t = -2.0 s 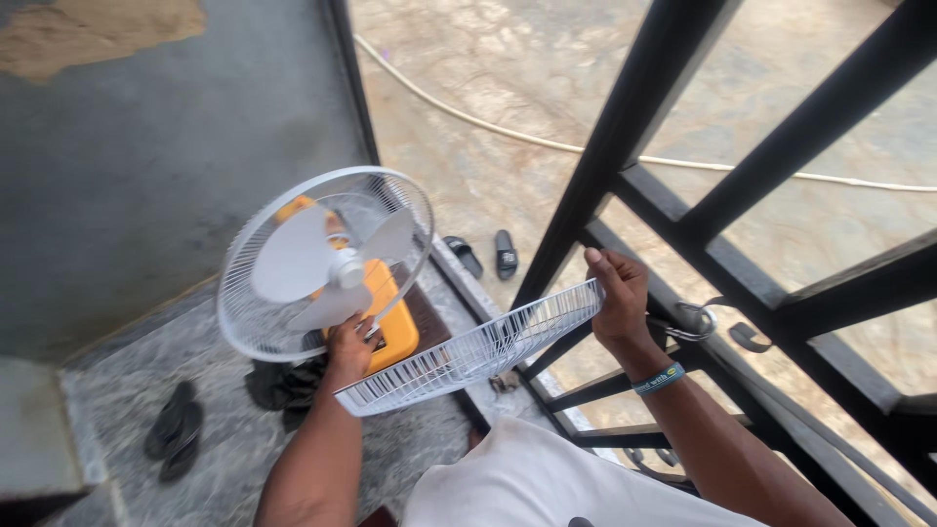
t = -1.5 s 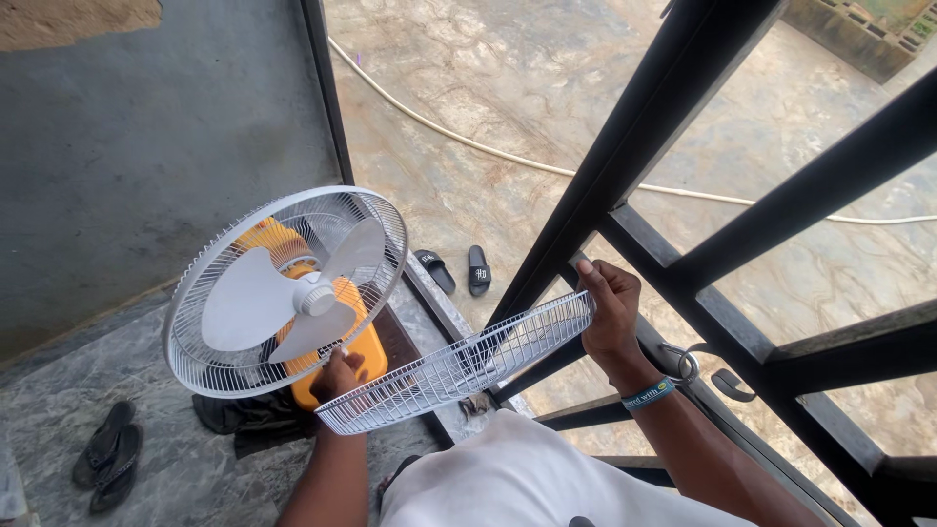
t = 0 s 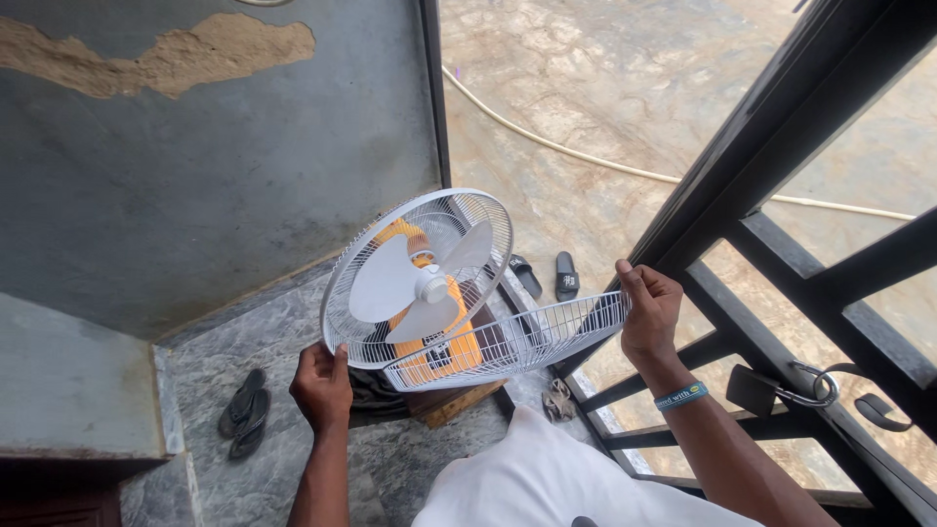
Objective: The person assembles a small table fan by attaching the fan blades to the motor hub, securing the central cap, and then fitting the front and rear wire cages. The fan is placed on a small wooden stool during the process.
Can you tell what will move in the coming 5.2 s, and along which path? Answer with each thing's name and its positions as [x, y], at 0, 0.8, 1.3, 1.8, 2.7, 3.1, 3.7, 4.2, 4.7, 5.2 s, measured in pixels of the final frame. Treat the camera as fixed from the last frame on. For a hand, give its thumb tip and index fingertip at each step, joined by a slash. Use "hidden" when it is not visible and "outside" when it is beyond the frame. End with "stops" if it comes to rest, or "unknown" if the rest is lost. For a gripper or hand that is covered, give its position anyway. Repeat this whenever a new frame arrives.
white wire front fan grille: [512, 343] [501, 355] [506, 358] [505, 359] [483, 331] [439, 311] [428, 317] [428, 317] [432, 320] [436, 321]
left hand: [343, 346]/[329, 349] [334, 325]/[326, 333] [336, 304]/[330, 296] [338, 300]/[333, 300] [344, 296]/[337, 292] [345, 296]/[337, 295] [367, 270]/[357, 255] [368, 264]/[357, 264] [370, 262]/[360, 251] [365, 252]/[362, 248]
right hand: [623, 263]/[627, 301] [611, 274]/[606, 307] [615, 277]/[614, 312] [611, 277]/[611, 312] [453, 238]/[462, 208] [411, 232]/[416, 209] [398, 237]/[405, 216] [398, 235]/[405, 216] [395, 243]/[409, 215] [386, 240]/[409, 220]

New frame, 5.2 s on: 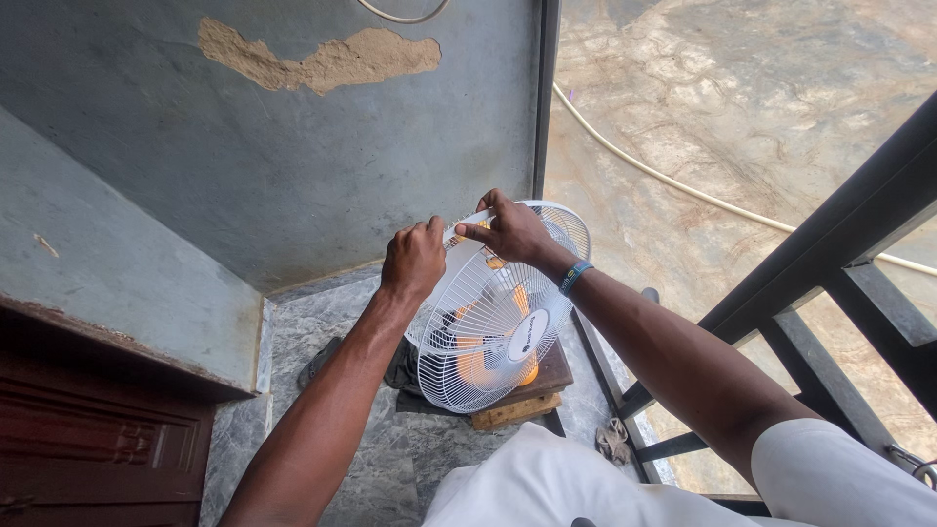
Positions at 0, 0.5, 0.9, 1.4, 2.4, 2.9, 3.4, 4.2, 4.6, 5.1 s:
white wire front fan grille: [488, 315] [483, 309] [476, 308] [481, 307] [478, 305] [473, 306] [531, 351] [550, 399] [507, 411] [456, 434]
left hand: [436, 239]/[435, 234] [404, 301]/[398, 294] [402, 289]/[398, 287] [408, 325]/[394, 317] [412, 316]/[397, 309] [407, 320]/[395, 325] [405, 323]/[389, 327] [418, 345]/[403, 325] [422, 344]/[412, 333] [400, 408]/[392, 383]
right hand: [457, 230]/[481, 217] [452, 243]/[483, 215] [449, 241]/[484, 214] [449, 244]/[484, 216] [450, 234]/[485, 210] [448, 234]/[480, 202] [537, 313]/[548, 282] [549, 374]/[583, 391] [516, 382]/[543, 395] [500, 428]/[494, 406]

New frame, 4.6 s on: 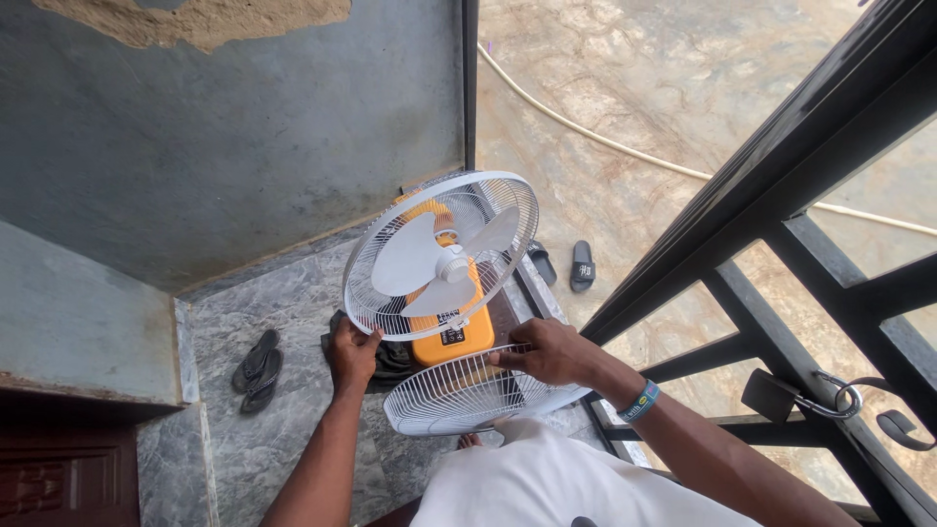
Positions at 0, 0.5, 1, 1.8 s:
white wire front fan grille: [483, 391] [433, 424] outside hidden
left hand: [381, 332]/[367, 323] [368, 405]/[355, 380] outside unknown
right hand: [489, 361]/[516, 369] [478, 409]/[469, 388] [414, 498]/[384, 481] [491, 430]/[473, 412]

